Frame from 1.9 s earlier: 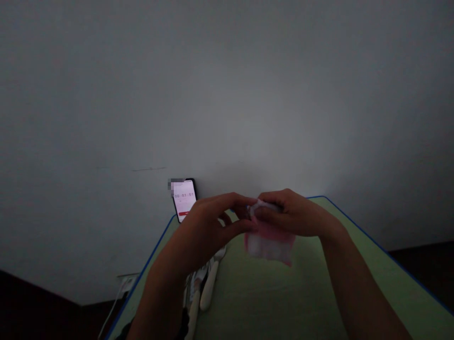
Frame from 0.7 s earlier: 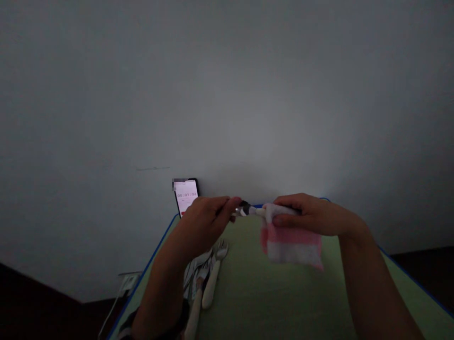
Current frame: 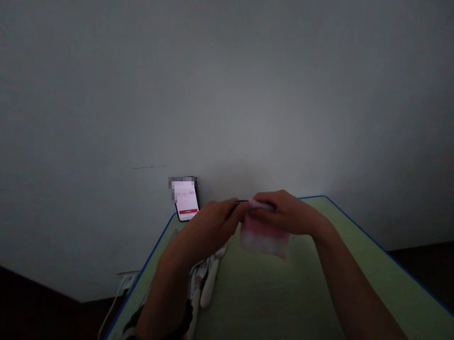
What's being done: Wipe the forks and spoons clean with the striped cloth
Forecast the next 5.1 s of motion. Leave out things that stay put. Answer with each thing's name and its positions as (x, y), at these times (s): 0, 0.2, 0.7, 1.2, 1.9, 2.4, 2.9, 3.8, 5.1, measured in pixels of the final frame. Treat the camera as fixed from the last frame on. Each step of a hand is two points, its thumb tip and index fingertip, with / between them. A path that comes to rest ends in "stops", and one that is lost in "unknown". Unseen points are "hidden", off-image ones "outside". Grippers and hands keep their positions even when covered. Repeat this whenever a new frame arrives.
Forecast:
pink and white striped cloth: (265, 232) (256, 217) (263, 228) (265, 235) (279, 216) (266, 232) (263, 233) (265, 236) (259, 180)
small fork with white handle: (245, 201) (244, 206) (241, 208) (240, 211) (247, 206) hidden hidden (238, 201) (216, 184)
left hand: (249, 207)/(243, 228) (241, 203)/(238, 233) (246, 216)/(246, 216) (242, 221)/(245, 224) (239, 208)/(241, 211) (247, 208)/(242, 224) (250, 205)/(242, 221) (226, 194)/(220, 210) (220, 180)/(227, 196)
right hand: (253, 214)/(256, 219) (251, 210)/(248, 210) (254, 221)/(250, 217) (251, 222)/(255, 226) (266, 210)/(258, 200) (252, 210)/(258, 215) (247, 210)/(256, 216) (251, 217)/(258, 219) (282, 162)/(259, 160)

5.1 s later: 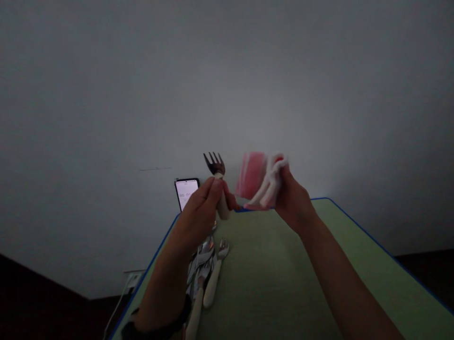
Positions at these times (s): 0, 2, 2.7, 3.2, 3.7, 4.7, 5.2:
pink and white striped cloth: (261, 181) (266, 229) (275, 226) (270, 228) (266, 229) (263, 237) (263, 237)
small fork with white handle: (220, 185) (269, 248) (270, 239) (273, 251) (268, 251) (272, 266) (270, 265)
left hand: (223, 182)/(230, 197) (274, 250)/(277, 258) (274, 249)/(276, 262) (276, 253)/(278, 263) (277, 250)/(281, 262) (275, 249)/(280, 270) (269, 246)/(276, 270)
right hand: (284, 164)/(262, 162) (268, 225)/(263, 226) (279, 214)/(268, 222) unknown

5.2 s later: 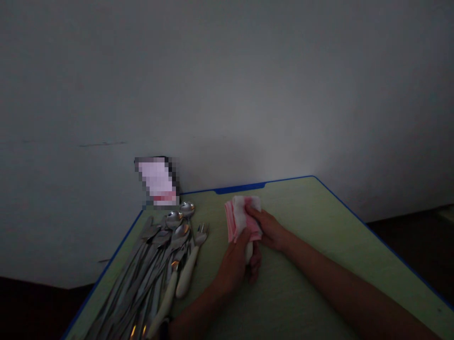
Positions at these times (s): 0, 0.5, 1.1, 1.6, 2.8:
pink and white striped cloth: (243, 219) (242, 219) (244, 221) (243, 220) (253, 206)
small fork with white handle: (250, 248) (250, 248) (250, 250) (250, 249) (255, 227)
right hand: (247, 207)/(240, 211) (246, 212)/(243, 214) (250, 217)/(247, 216) (247, 215)/(245, 216) (260, 196)/(249, 202)

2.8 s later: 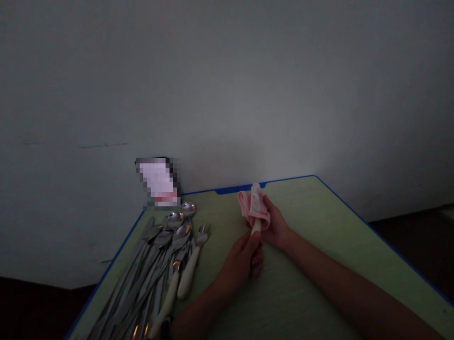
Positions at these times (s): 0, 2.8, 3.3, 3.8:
left hand: (258, 232)/(260, 247) (265, 245)/(264, 253) stops

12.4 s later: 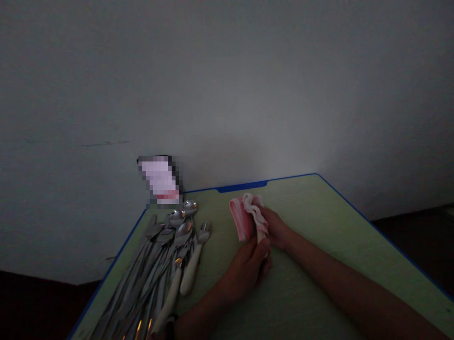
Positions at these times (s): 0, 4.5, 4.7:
small fork with white handle: (260, 237) (266, 245) (266, 245)
left hand: (269, 240)/(269, 256) (270, 243)/(273, 268) (271, 243)/(272, 265)

